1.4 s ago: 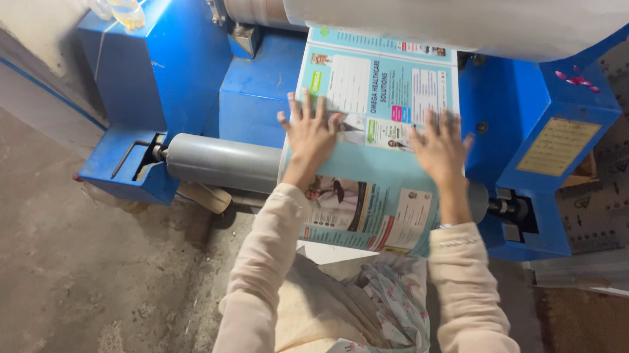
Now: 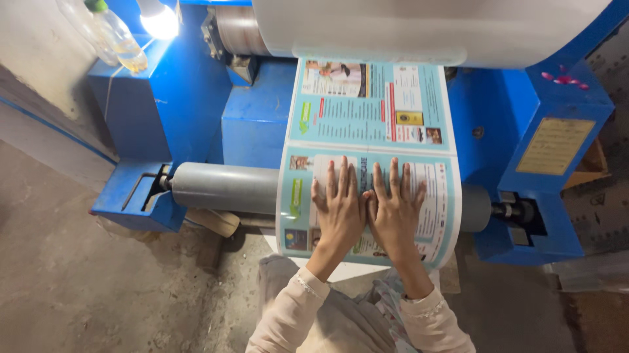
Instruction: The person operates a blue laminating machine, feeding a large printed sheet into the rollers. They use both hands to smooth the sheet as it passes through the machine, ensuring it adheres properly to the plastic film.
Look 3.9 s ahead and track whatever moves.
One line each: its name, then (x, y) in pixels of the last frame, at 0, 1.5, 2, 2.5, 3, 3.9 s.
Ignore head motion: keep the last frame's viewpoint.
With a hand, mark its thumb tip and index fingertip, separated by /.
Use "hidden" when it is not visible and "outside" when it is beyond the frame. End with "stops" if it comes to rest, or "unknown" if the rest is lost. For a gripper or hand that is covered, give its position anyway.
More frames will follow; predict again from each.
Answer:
left hand: (367, 193)/(349, 166) (335, 255)/(298, 237) (328, 274)/(295, 252) (345, 176)/(311, 155) (338, 222)/(310, 195) (354, 149)/(323, 122)
right hand: (367, 193)/(376, 165) (399, 259)/(438, 239) (323, 192)/(361, 142) (411, 234)/(450, 211) (314, 191)/(335, 154) (412, 234)/(446, 215)

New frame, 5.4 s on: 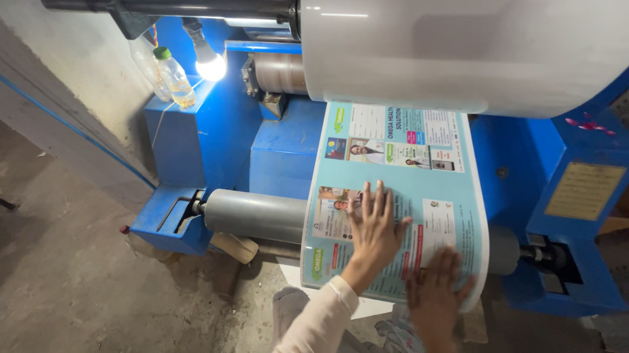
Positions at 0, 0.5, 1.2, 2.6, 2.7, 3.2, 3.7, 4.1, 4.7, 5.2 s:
left hand: (408, 215)/(387, 189) (361, 194)/(355, 174) (330, 224)/(305, 204) (438, 220)/(415, 182) (427, 206)/(405, 171) (372, 223)/(354, 197) (364, 260)/(349, 231) (435, 246)/(421, 210) (351, 219)/(336, 197) (345, 258)/(328, 232)
right hand: (414, 271)/(442, 247) (371, 205)/(377, 180) (432, 241)/(462, 221) (424, 249)/(444, 225) (420, 261)/(444, 239) (378, 233)/(398, 206) (445, 194)/(472, 176) (454, 244)/(491, 225) (383, 252)/(409, 229) (418, 206)/(449, 186)

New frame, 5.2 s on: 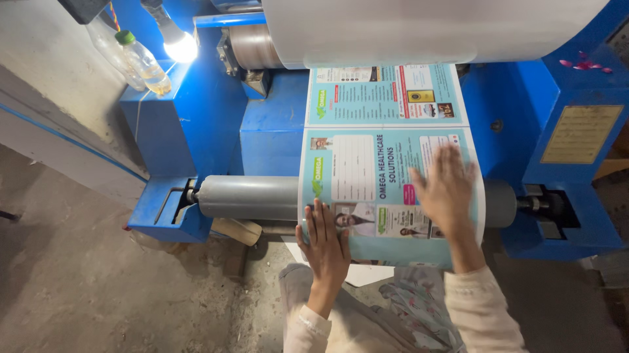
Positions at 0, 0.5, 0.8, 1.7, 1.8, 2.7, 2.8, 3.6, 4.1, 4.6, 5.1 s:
left hand: (342, 229)/(322, 206) (389, 224)/(389, 195) (381, 184)/(376, 160) (361, 203)/(351, 179) (380, 202)/(375, 176) (333, 154)/(318, 135) (319, 168)/(303, 150) (379, 210)/(377, 183) (378, 167)/(373, 146) (365, 172)/(351, 150) (364, 219)/(349, 192)
right hand: (412, 169)/(442, 144) (393, 220)/(396, 188) (383, 183)/(381, 156) (400, 213)/(408, 182) (385, 205)/(384, 176) (430, 156)/(440, 131) (449, 173)/(465, 149) (383, 211)/(384, 183) (380, 172)/(379, 147) (418, 173)/(426, 148) (364, 204)/(371, 171)

